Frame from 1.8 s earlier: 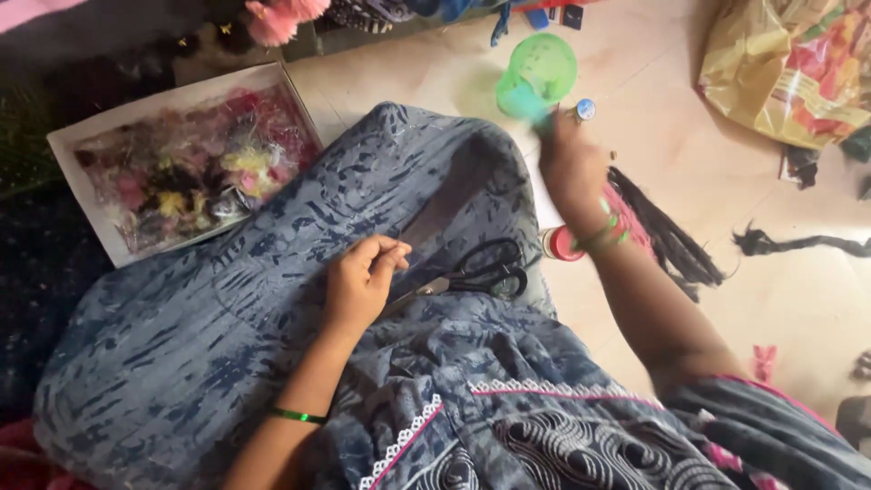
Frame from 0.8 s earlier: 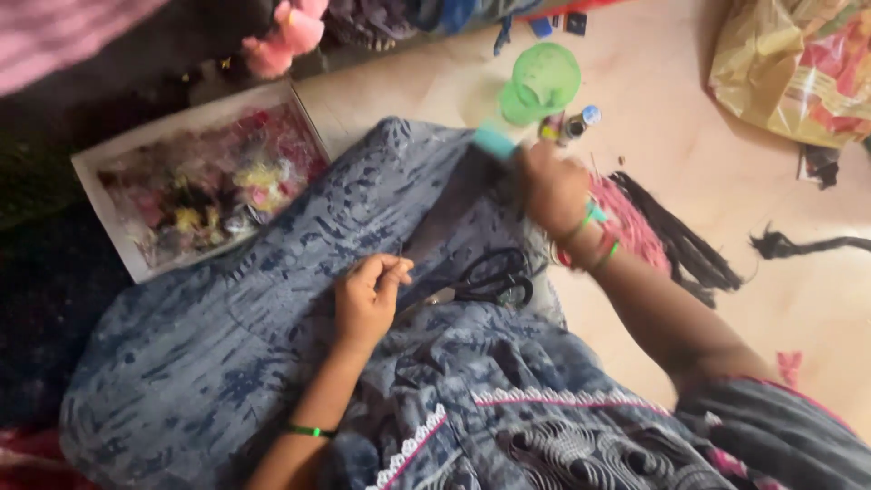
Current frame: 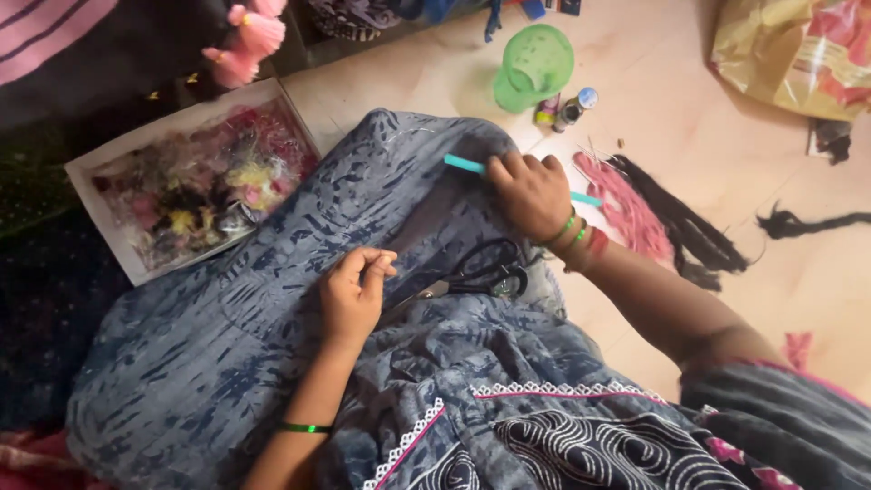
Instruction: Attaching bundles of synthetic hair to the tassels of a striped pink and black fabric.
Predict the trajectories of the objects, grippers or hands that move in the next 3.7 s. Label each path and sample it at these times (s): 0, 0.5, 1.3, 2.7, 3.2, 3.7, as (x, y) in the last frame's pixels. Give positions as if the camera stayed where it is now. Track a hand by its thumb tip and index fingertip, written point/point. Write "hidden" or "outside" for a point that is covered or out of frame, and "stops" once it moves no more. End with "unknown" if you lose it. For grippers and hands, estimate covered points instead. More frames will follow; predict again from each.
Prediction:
teal plastic comb: (521, 181) (518, 183) (523, 220) (368, 352) stops
small black synthetic hair bundle: (430, 211) (430, 216) (368, 249) (295, 223) (291, 244) (281, 220)
pink and black striped fabric with tassels: (95, 52) (95, 52) (95, 52) (30, 90) (25, 110) outside
left hand: (384, 257)/(386, 259) (378, 260)/(381, 262) (305, 255)/(307, 249) (249, 200)/(251, 219) (263, 215)/(260, 229) (274, 183)/(292, 223)
right hand: (508, 171)/(508, 157) (518, 167)/(508, 152) (516, 199)/(506, 169) (312, 177)/(303, 182) (310, 193)/(309, 186) (307, 197)/(313, 185)

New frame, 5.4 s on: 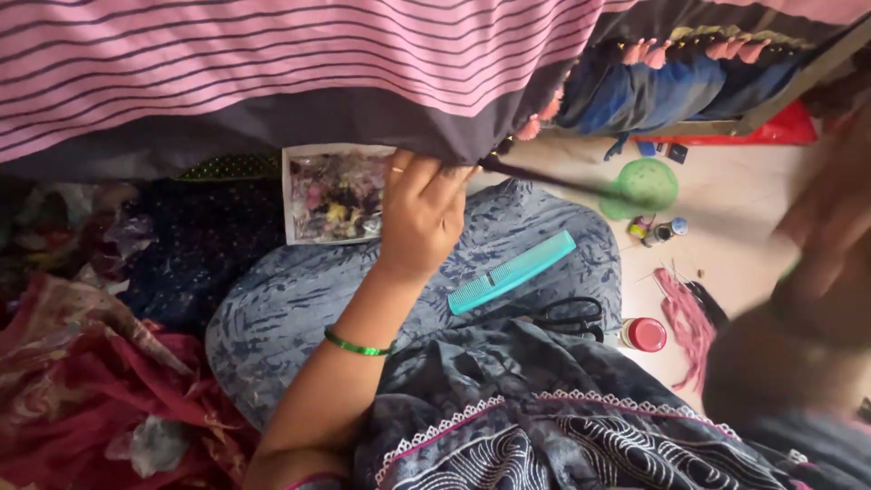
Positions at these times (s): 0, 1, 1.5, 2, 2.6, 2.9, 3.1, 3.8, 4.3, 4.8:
teal plastic comb: (512, 272) (512, 272) (512, 272) (505, 274) (754, 232) (809, 212) (847, 197) (549, 170) (473, 318) (473, 318)
small black synthetic hair bundle: (551, 181) (498, 216) (457, 249) (457, 182) (501, 178) (458, 143) (451, 157) (460, 169) (475, 203) (482, 217)
pink and black striped fabric with tassels: (340, 71) (244, 73) (327, 111) (422, 124) (351, 59) (380, 51) (373, 57) (334, 66) (339, 57) (371, 46)
left hand: (472, 167)/(477, 152) (254, 131)/(275, 122) (469, 177)/(479, 178) (478, 137)/(480, 124) (457, 143)/(428, 170) (470, 117)/(468, 139) (467, 120)/(478, 136) (467, 136)/(464, 155) (471, 172)/(483, 181) (479, 182)/(475, 185)
right hand: (776, 285)/(761, 290) (501, 155)/(490, 177) (488, 187)/(472, 198) (516, 288)/(497, 273) (762, 240)/(757, 226) unknown

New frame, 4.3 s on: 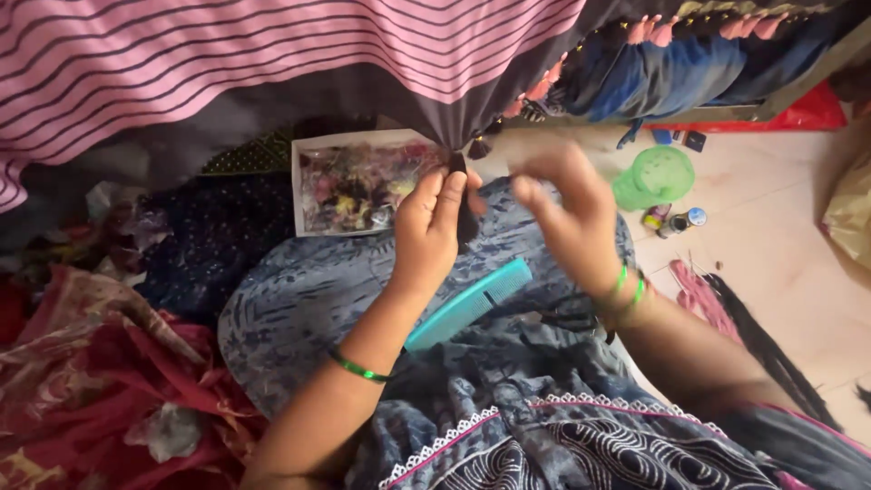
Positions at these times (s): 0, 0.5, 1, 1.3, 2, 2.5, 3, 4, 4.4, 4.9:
small black synthetic hair bundle: (464, 207) (472, 221) (493, 220) (458, 214) (465, 212) (452, 203) (454, 218) (444, 215) (436, 206) (427, 193)
pink and black striped fabric with tassels: (320, 65) (353, 51) (386, 49) (387, 65) (402, 48) (337, 68) (330, 77) (320, 87) (308, 77) (311, 69)
thin gold thread: hidden hidden hidden hidden hidden (779, 220) (455, 170) (475, 178) (444, 179) (444, 163)
left hand: (458, 177)/(473, 184) (467, 187)/(464, 189) (463, 186)/(471, 185) (454, 197)/(450, 196) (473, 191)/(475, 193) (431, 160)/(433, 158) (456, 173)/(468, 166) (457, 185)/(461, 189) (451, 191)/(455, 182) (444, 171)/(437, 163)
right hand: (517, 185)/(524, 170) (480, 191)/(459, 204) (520, 218)/(514, 224) (716, 281)/(727, 280) (658, 118)/(646, 115) (782, 198)/(781, 205) (479, 234)/(448, 183) (502, 202)/(495, 183) (447, 167)/(424, 167) (435, 147)/(426, 134)

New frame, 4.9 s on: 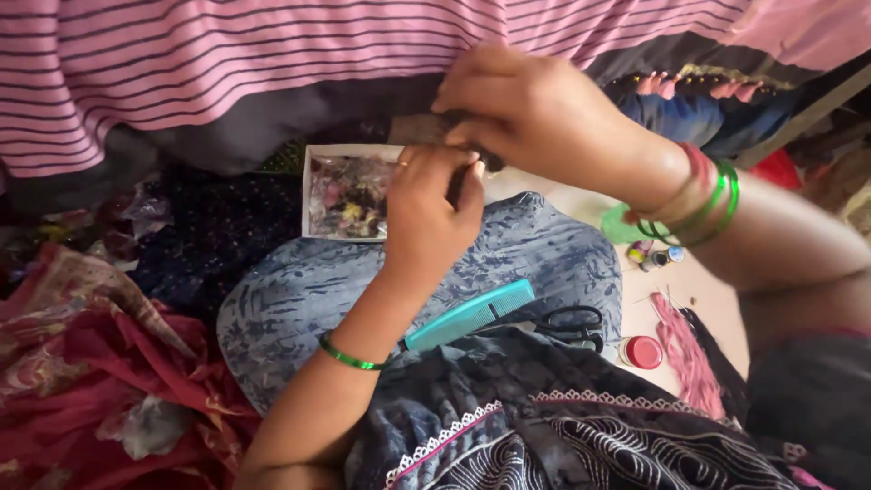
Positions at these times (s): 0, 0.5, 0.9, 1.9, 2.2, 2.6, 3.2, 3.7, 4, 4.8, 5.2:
small black synthetic hair bundle: (456, 188) (470, 198) (468, 192) (462, 174) (478, 186) (473, 202) (473, 188) (479, 191) (471, 183) (478, 201) (485, 187)
pink and black striped fabric with tassels: (361, 57) (391, 53) (416, 34) (415, 44) (415, 50) (404, 59) (409, 57) (407, 53) (404, 54) (422, 50) (416, 53)
left hand: (475, 168)/(469, 159) (473, 172)/(471, 163) (481, 164)/(479, 149) (477, 163)/(474, 152) (480, 168)/(473, 161) (471, 158)/(460, 158) (466, 162)/(455, 161) (462, 162)/(453, 156) (481, 183)/(471, 182) (475, 182)/(472, 178) (471, 172)/(468, 166)
right hand: (472, 142)/(466, 128) (529, 187)/(503, 178) (480, 142)/(468, 126) (483, 136)/(480, 118) (495, 153)/(497, 153) (496, 156)/(496, 158) (493, 157)/(495, 160) (488, 166)/(492, 165) (484, 167)/(489, 166) (507, 174)/(488, 153) (495, 169)/(486, 153)

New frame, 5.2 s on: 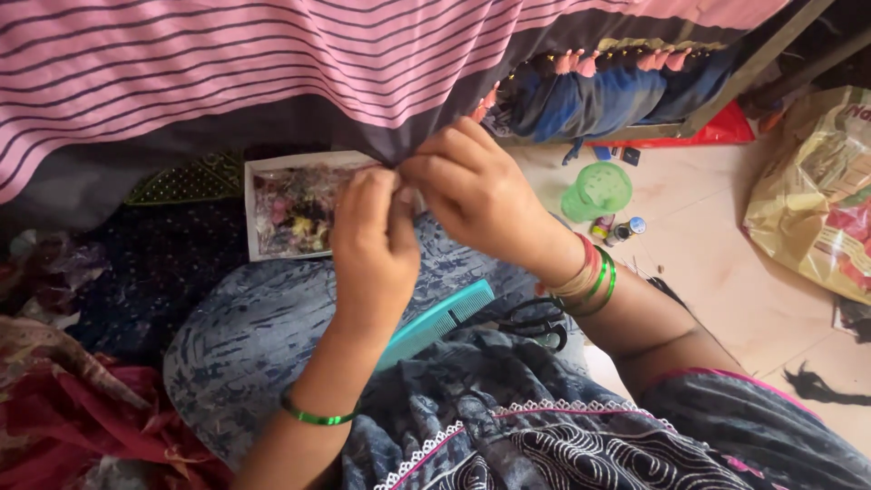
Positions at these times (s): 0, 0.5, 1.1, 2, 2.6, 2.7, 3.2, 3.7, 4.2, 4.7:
small black synthetic hair bundle: (416, 202) (420, 185) (405, 200) (401, 205) (406, 224) (406, 228) (410, 244) (424, 215) stops
pink and black striped fabric with tassels: (306, 75) (315, 79) (323, 61) stops
thin gold thread: hidden hidden (413, 181) (407, 189) (433, 191) (433, 190) (432, 184) (430, 176) (440, 177) (423, 170)
left hand: (401, 187)/(396, 181) (411, 211)/(415, 201) (412, 214)/(406, 198) (388, 178)/(377, 183) (430, 195)/(424, 187) (431, 198)/(425, 190) (396, 192)/(385, 195) (428, 189)/(419, 187) (427, 185)/(416, 184) (400, 187)/(394, 192)
right hand: (424, 182)/(410, 168) (443, 158)/(438, 153) (438, 190)/(443, 186) (462, 189)/(422, 183) (457, 203)/(443, 194) (458, 193)/(444, 186) (422, 205)/(400, 179) (456, 177)/(452, 165) (471, 177)/(474, 175) (450, 191)/(456, 190)

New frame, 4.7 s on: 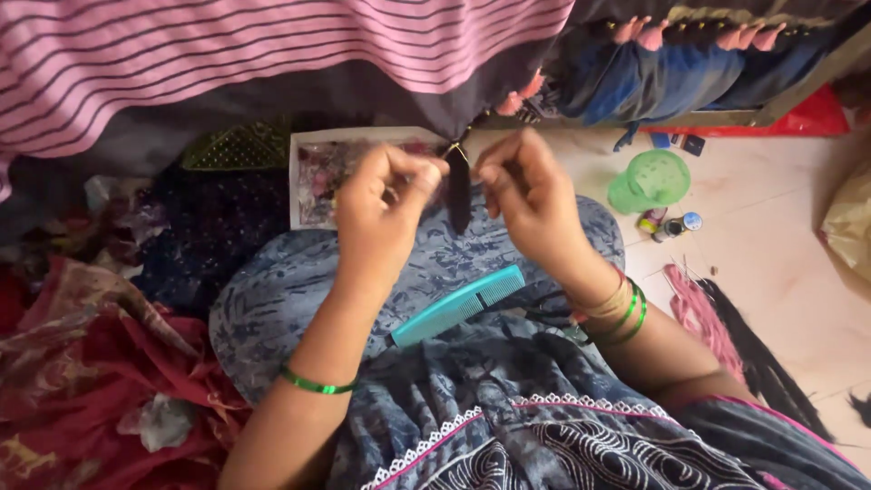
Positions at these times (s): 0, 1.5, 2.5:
small black synthetic hair bundle: (459, 193) (372, 157) (396, 179)
black-handled scissors: (554, 321) (521, 215) (498, 136)
pink and black striped fabric with tassels: (327, 57) (272, 53) (287, 46)
thin gold thread: (457, 150) (379, 136) hidden
left hand: (433, 168)/(427, 173) (366, 145)/(361, 146) (399, 141)/(409, 142)
right hand: (485, 172)/(491, 171) (538, 272)/(549, 257) (534, 189)/(551, 144)

